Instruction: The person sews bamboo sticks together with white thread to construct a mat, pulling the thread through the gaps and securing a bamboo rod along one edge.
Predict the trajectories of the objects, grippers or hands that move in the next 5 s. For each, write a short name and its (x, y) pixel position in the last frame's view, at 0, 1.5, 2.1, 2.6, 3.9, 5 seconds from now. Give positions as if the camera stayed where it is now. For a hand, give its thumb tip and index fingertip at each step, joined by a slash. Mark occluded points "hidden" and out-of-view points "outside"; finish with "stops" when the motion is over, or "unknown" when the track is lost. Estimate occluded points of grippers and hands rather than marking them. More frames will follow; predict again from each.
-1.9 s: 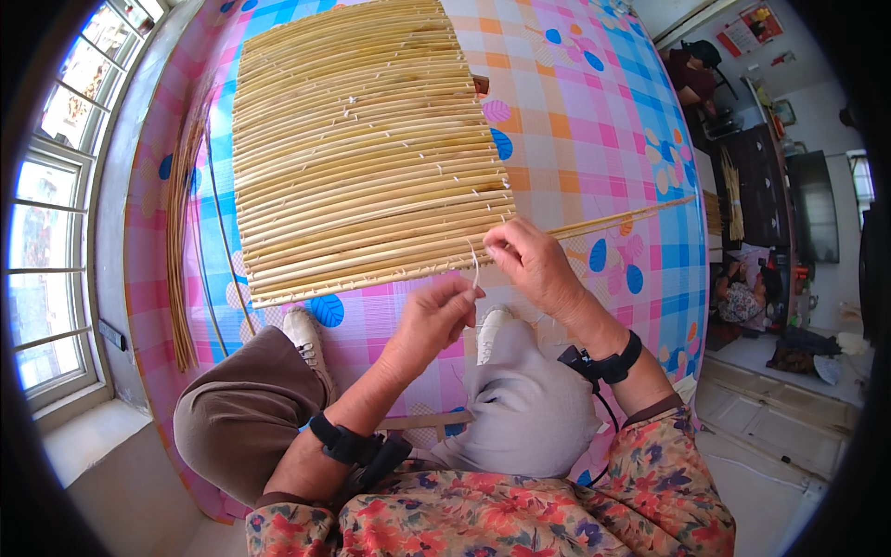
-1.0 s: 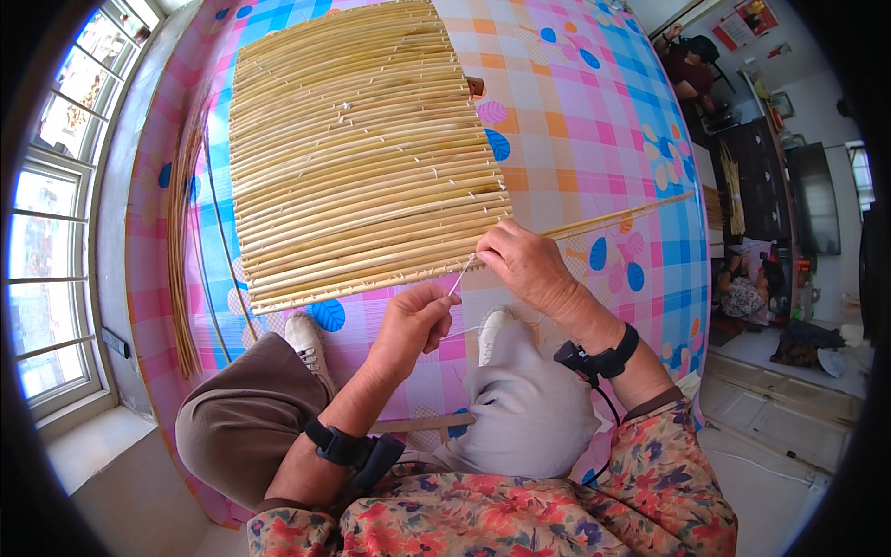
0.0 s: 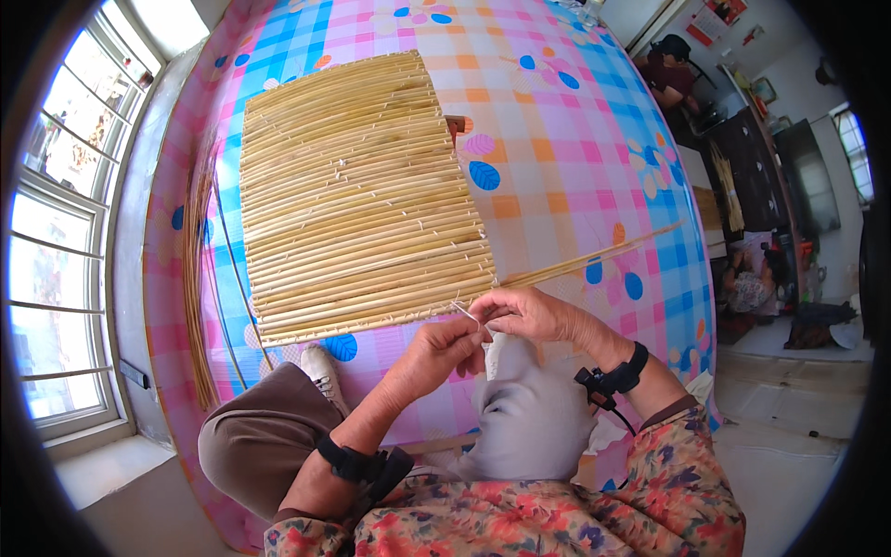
white thread with needle: (469, 316) (607, 414) (537, 469) (541, 398) (497, 444) (568, 381)
left hand: (479, 337)/(486, 347) (369, 342)/(376, 348) (491, 465)/(493, 453) (359, 396)/(365, 400) (472, 446)/(472, 441) (366, 385)/(369, 389)
right hand: (489, 329)/(469, 314) (768, 424)/(758, 433) (581, 473)/(576, 469) (702, 377)/(703, 376) (552, 472)/(555, 427) (730, 352)/(732, 356)

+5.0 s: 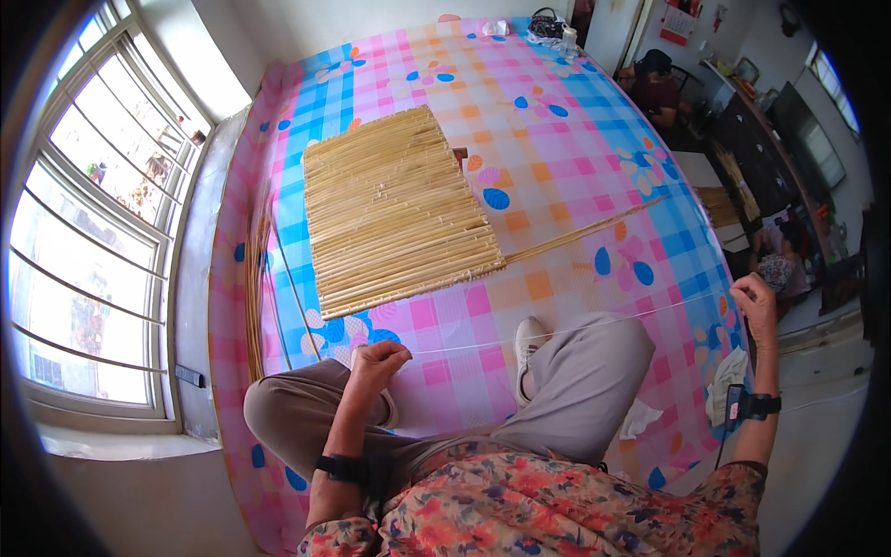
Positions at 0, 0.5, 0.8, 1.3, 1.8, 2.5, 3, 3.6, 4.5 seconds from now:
bamboo stick mat with edge rods: (393, 209) (393, 209) (393, 209) (384, 209) (297, 100) hidden (796, 242) (480, 313) (451, 336)
white thread with needle: (571, 329) (607, 317) (643, 376) (623, 360) (612, 363) (556, 270) hidden hidden hidden
left hand: (404, 353)/(408, 358) (431, 353)/(436, 359) (389, 304)/(400, 304) (359, 265)/(362, 256) (280, 195)/(273, 179) (737, 73)/outside (764, 390)/(795, 364) (537, 401)/(544, 361) (376, 432)/(373, 411)
right hand: (730, 290)/(732, 293) (791, 254)/(786, 252) (833, 251)/(824, 244) (680, 267)/(664, 267) (646, 272)/(634, 282) (658, 79)/(629, 73) (752, 273)/(729, 246) (528, 401)/(513, 391) (510, 364)/(498, 359)

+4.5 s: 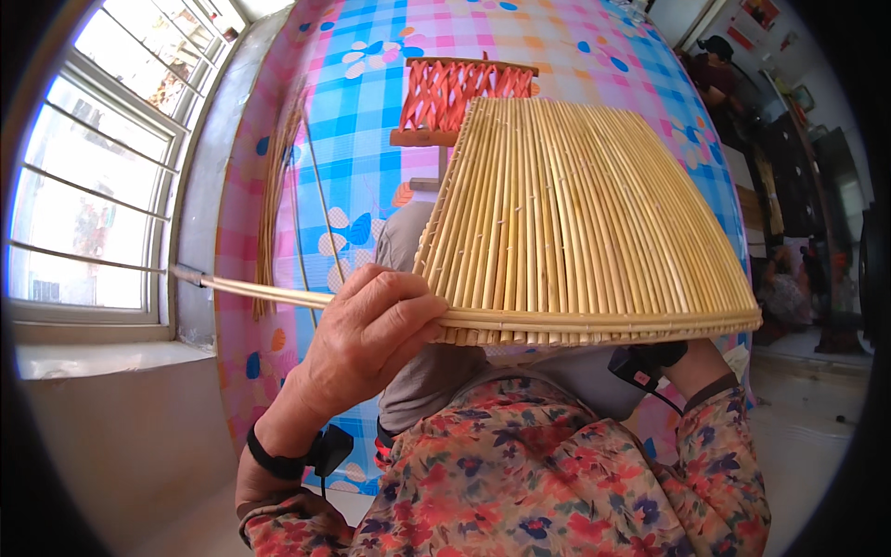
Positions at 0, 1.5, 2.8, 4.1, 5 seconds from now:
bamboo stick mat with edge rods: (578, 216) (706, 55) (694, 28) stops
white thread with needle: hidden (640, 68) (617, 75) (625, 88) (640, 29)
left hand: (435, 331)/(442, 302) (532, 3)/outside outside outside outside
right hand: (600, 275)/(582, 269) (660, 92)/(643, 86) (642, 50)/(626, 32) (632, 42)/(634, 25) (654, 41)/(649, 39)

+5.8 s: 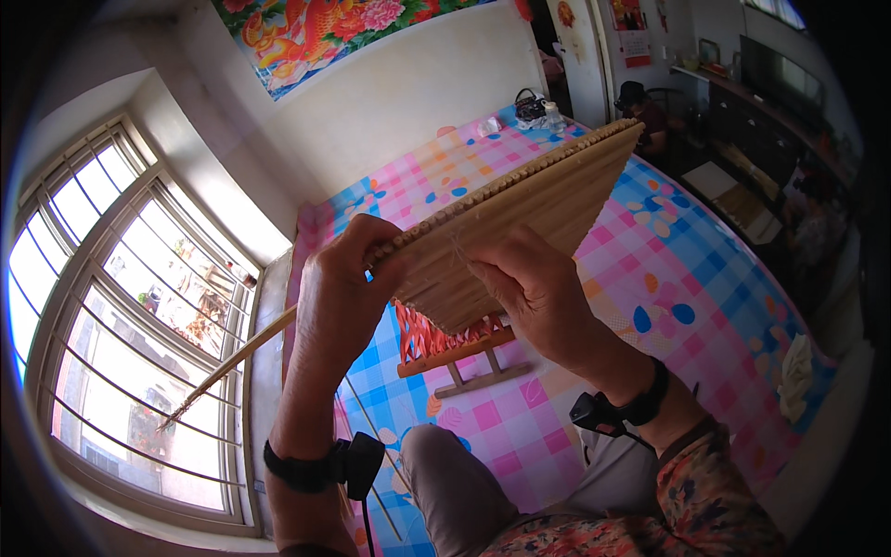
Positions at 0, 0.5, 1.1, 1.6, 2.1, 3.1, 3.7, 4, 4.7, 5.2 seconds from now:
bamboo stick mat with edge rods: (501, 220) (504, 220) (504, 221) (507, 224) (509, 231) (547, 326) (558, 348) (556, 347) (550, 349) (543, 347)
white thread with needle: (462, 260) (487, 301) (483, 299) (486, 310) (485, 311) hidden (536, 448) hidden hidden hidden
left hand: (403, 259)/(389, 240) (404, 265)/(389, 244) (404, 269)/(388, 247) (405, 273)/(392, 251) (407, 282)/(393, 259) (486, 454)/(479, 437) (496, 467)/(492, 452) (501, 466)/(496, 450) (495, 471)/(492, 454) (494, 473)/(488, 456)
right hand: (479, 266)/(478, 252) (472, 267)/(465, 246) (466, 267)/(462, 251) (469, 271)/(464, 255) (467, 277)/(463, 264) (531, 446)/(517, 426) (555, 470)/(541, 455) (563, 462)/(547, 446) (551, 464)/(537, 448) (543, 461)/(527, 446)

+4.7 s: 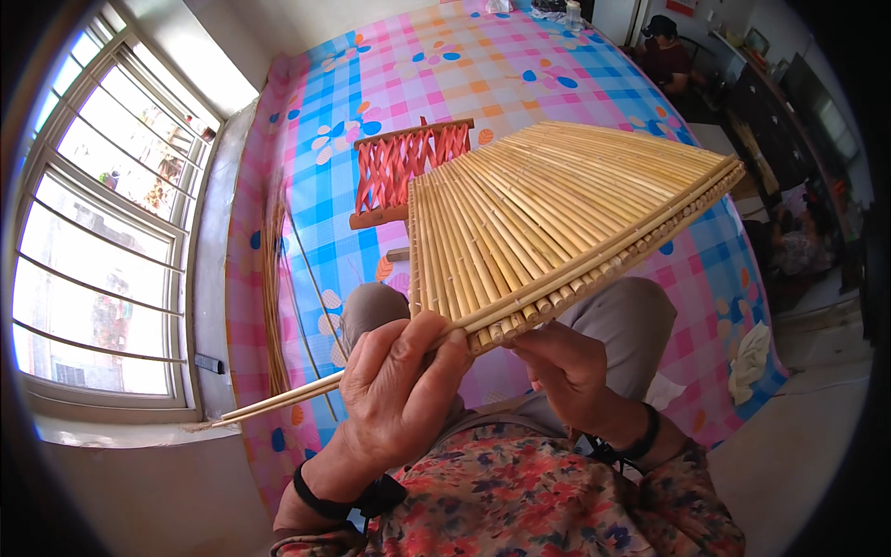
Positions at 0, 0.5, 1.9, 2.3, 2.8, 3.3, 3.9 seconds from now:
bamboo stick mat with edge rods: (546, 212) (538, 206) (530, 208) (530, 210) (533, 218) (524, 227) (502, 243)
left hand: (452, 356)/(454, 332) (450, 359)/(447, 335) (453, 353)/(453, 327) (454, 355)/(454, 334) (460, 364)/(462, 343) (459, 368)/(462, 348) (441, 378)/(450, 352)
right hand: (516, 359)/(504, 335) (508, 354)/(494, 330) (503, 337)/(498, 322) (503, 344)/(500, 325) (507, 348)/(495, 344) (504, 342)/(495, 349) (530, 382)/(532, 362)

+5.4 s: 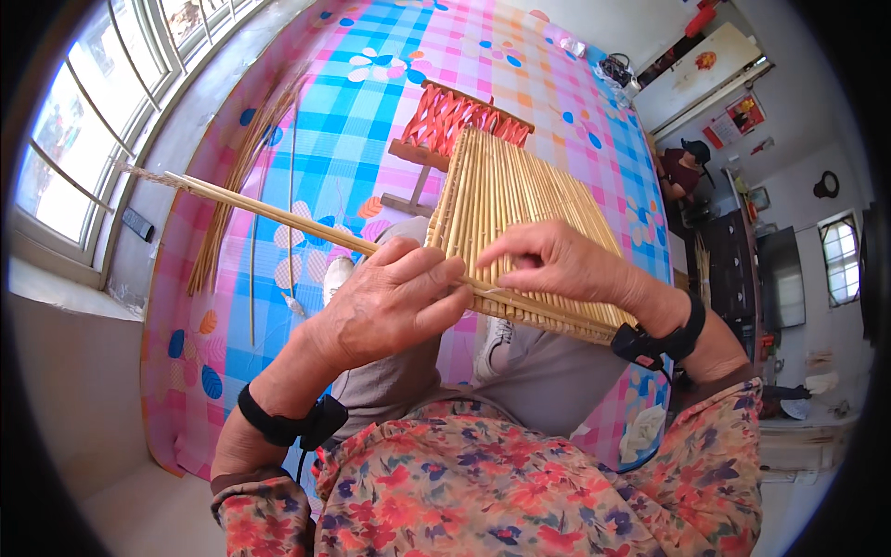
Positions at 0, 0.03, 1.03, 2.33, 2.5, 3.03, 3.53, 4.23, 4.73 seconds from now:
bamboo stick mat with edge rods: (526, 216) (526, 213) (507, 233) (528, 217) (520, 236) (527, 243) (517, 232) stops
white thread with needle: (487, 290) (488, 287) (465, 239) (457, 285) (485, 224) (581, 171) (491, 284) (545, 241) (522, 321)
left hand: (437, 309)/(459, 290) (438, 309)/(459, 291) (431, 315)/(450, 298) (427, 257)/(444, 284) (428, 262)/(443, 291) (427, 276)/(447, 283) (455, 323)/(471, 317) (441, 272)/(458, 274) (425, 305)/(426, 324)
right hand: (505, 276)/(488, 257) (505, 280)/(488, 263) (570, 161)/(554, 163) (472, 247)/(454, 253) (568, 112)/(537, 100) (693, 39)/(682, 29) (506, 270)/(495, 261) (517, 290)/(516, 293) (524, 302)/(526, 331)

